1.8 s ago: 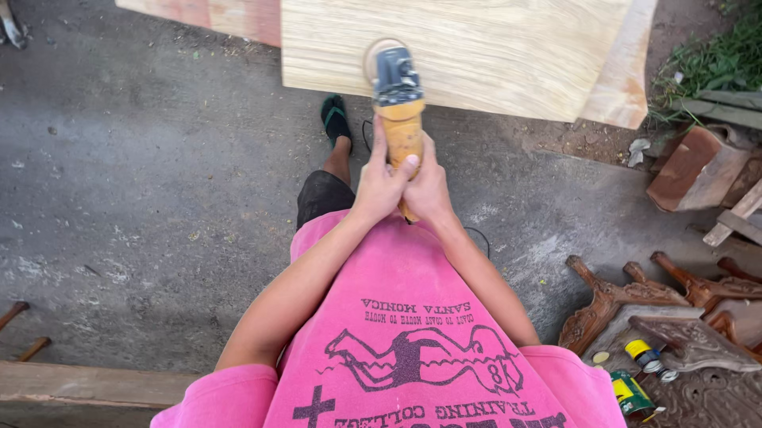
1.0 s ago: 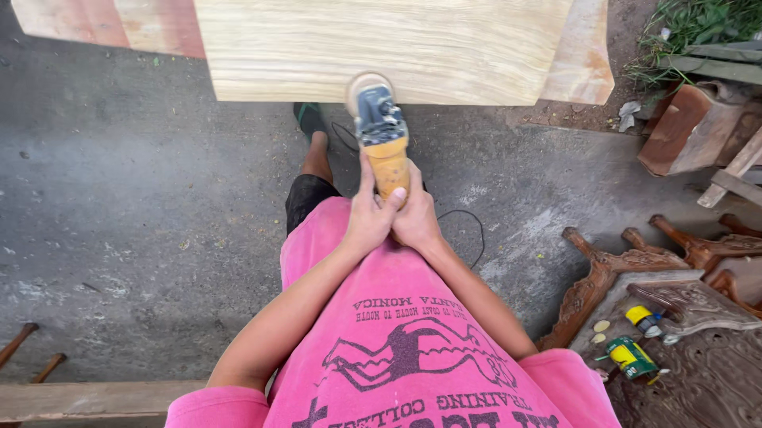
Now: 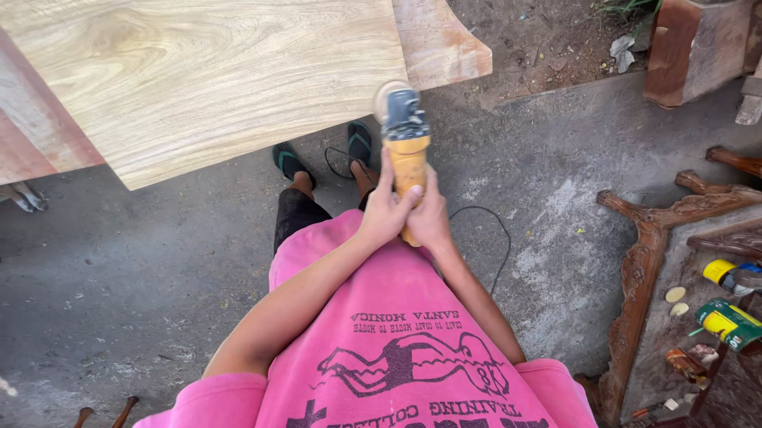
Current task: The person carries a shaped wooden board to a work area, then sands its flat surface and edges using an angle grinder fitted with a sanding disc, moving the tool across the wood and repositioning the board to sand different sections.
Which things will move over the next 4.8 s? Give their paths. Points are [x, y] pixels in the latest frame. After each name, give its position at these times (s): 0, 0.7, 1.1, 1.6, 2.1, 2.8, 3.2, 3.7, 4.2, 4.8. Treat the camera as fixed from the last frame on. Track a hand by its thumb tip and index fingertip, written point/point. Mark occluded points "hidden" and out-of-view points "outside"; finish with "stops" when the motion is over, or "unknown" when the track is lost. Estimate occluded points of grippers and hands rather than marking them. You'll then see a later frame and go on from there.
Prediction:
yellow and black angle grinder: [407, 150] [281, 118] [333, 90] [362, 96] [329, 119] [358, 92] [356, 137] [289, 121] [263, 43] [170, 20]
left hand: [418, 189]/[382, 148] [306, 155]/[270, 124] [346, 134]/[309, 95] [379, 138]/[337, 93] [351, 161]/[312, 126] [369, 136]/[331, 91] [372, 175]/[335, 128] [309, 162]/[269, 129] [286, 88]/[241, 49] [206, 60]/[158, 34]
right hand: [395, 194]/[423, 159] [294, 173]/[308, 122] [325, 143]/[360, 106] [353, 148]/[388, 111] [332, 168]/[360, 128] [349, 146]/[385, 111] [349, 182]/[379, 146] [296, 171]/[317, 130] [269, 106]/[288, 64] [193, 85]/[205, 33]

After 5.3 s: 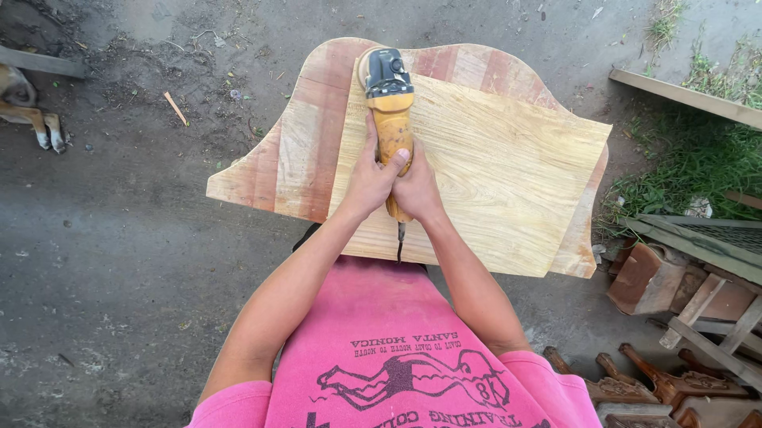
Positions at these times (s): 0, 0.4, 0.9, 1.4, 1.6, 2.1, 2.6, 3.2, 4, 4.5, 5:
yellow and black angle grinder: [392, 115] [392, 129] [401, 124] [426, 132] [455, 139] [519, 159] [561, 173] [554, 181] [495, 162] [567, 180] [507, 157]
left hand: [405, 151]/[366, 112] [404, 166]/[367, 126] [408, 162]/[373, 117] [433, 168]/[399, 125] [460, 177]/[431, 131] [520, 196]/[495, 149] [560, 206]/[540, 156] [555, 216]/[537, 166] [500, 198]/[473, 154] [565, 213]/[549, 162] [509, 193]/[481, 145]
right hand: [380, 165]/[400, 132] [379, 177]/[401, 145] [381, 172]/[409, 139] [411, 178]/[438, 147] [438, 185]/[466, 159] [496, 199]/[523, 179] [534, 206]/[559, 189] [525, 214]/[546, 200] [483, 208]/[502, 180] [535, 211]/[555, 198] [486, 197]/[500, 178]

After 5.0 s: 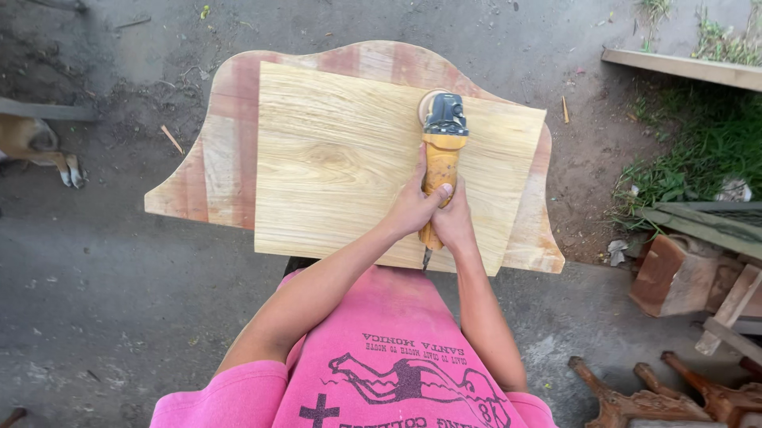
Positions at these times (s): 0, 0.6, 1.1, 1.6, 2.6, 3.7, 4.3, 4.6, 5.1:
yellow and black angle grinder: [443, 151] [311, 124] [354, 144] [459, 163] [315, 156] [394, 174] [310, 160] [370, 174] [449, 185]
left hand: [448, 188]/[417, 142] [325, 158]/[291, 125] [367, 179]/[335, 145] [457, 200]/[435, 152] [330, 192]/[301, 158] [400, 211]/[371, 166] [327, 193]/[295, 162] [381, 210]/[349, 171] [446, 223]/[424, 172]
right hand: [425, 194]/[441, 174] [305, 173]/[325, 139] [348, 190]/[374, 154] [434, 201]/[453, 184] [307, 203]/[334, 167] [380, 216]/[400, 188] [309, 206]/[333, 166] [355, 217]/[384, 185] [421, 220]/[439, 205]

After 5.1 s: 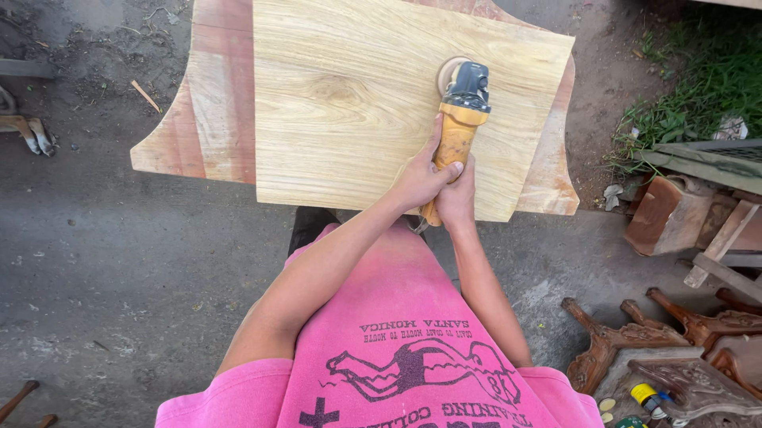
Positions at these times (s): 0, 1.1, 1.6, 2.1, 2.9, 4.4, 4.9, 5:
yellow and black angle grinder: [461, 125] [380, 132] [478, 147] [392, 109] [390, 126] [281, 120] [443, 145] [482, 153]
left hand: [459, 166]/[434, 111] [390, 171]/[356, 129] [478, 185]/[457, 131] [403, 151]/[367, 104] [401, 164]/[366, 123] [313, 162]/[273, 130] [453, 183]/[419, 142] [485, 190]/[455, 146]
right hand: [431, 164]/[449, 148] [363, 178]/[392, 149] [451, 182]/[470, 165] [381, 157]/[400, 129] [376, 169]/[406, 139] [302, 175]/[318, 134] [432, 189]/[456, 161] [461, 194]/[483, 172]

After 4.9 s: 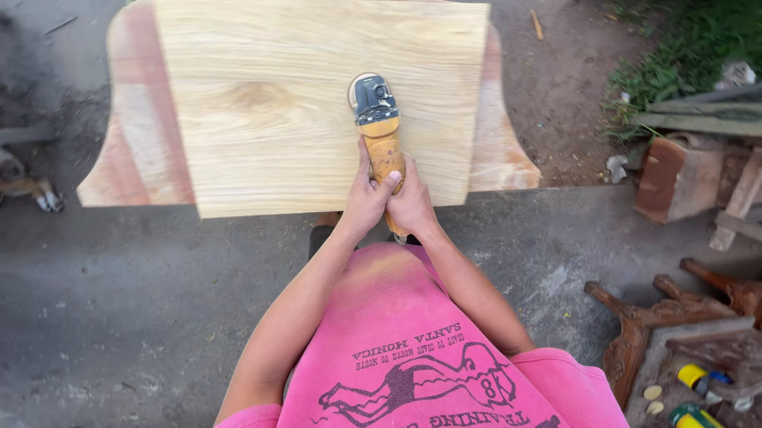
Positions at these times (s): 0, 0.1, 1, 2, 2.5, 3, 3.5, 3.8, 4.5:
yellow and black angle grinder: [381, 137] [424, 138] [447, 136] [445, 157] [367, 158] [407, 154] [403, 166] [467, 164] [309, 167]
left hand: [397, 173]/[361, 138] [433, 175]/[398, 136] [452, 176]/[421, 129] [453, 194]/[425, 148] [380, 195]/[345, 159] [417, 194]/[384, 153] [420, 203]/[384, 165] [466, 204]/[442, 155] [331, 203]/[293, 174]
right hand: [377, 182]/[400, 150] [409, 183]/[431, 157] [425, 179]/[450, 160] [425, 196]/[448, 177] [362, 203]/[381, 172] [394, 200]/[418, 174] [399, 208]/[423, 180] [441, 202]/[463, 184] [312, 213]/[333, 177]

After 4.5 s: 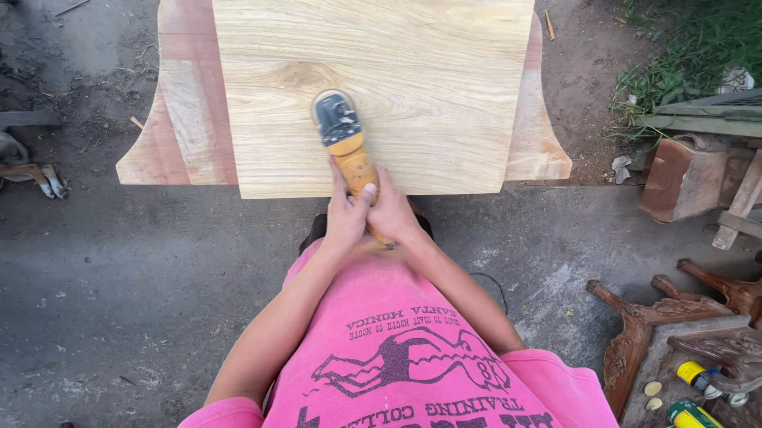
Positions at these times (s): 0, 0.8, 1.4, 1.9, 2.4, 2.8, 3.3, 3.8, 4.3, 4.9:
yellow and black angle grinder: [349, 152] [439, 165] [484, 162] [392, 157] [309, 140] [379, 134] [346, 121] [349, 99] [461, 108] [439, 103]
left hand: [370, 189]/[330, 159] [448, 202]/[414, 162] [490, 201]/[459, 157] [409, 191]/[370, 159] [332, 174]/[293, 146] [387, 173]/[354, 129] [360, 161]/[326, 122] [369, 142]/[332, 104] [467, 148]/[437, 105] [444, 146]/[413, 101]
right hand: [352, 198]/[371, 162] [427, 206]/[447, 183] [466, 201]/[488, 179] [390, 200]/[410, 167] [317, 187]/[334, 152] [365, 180]/[390, 154] [346, 173]/[365, 137] [353, 156]/[376, 116] [444, 155]/[470, 132] [425, 149]/[454, 122]

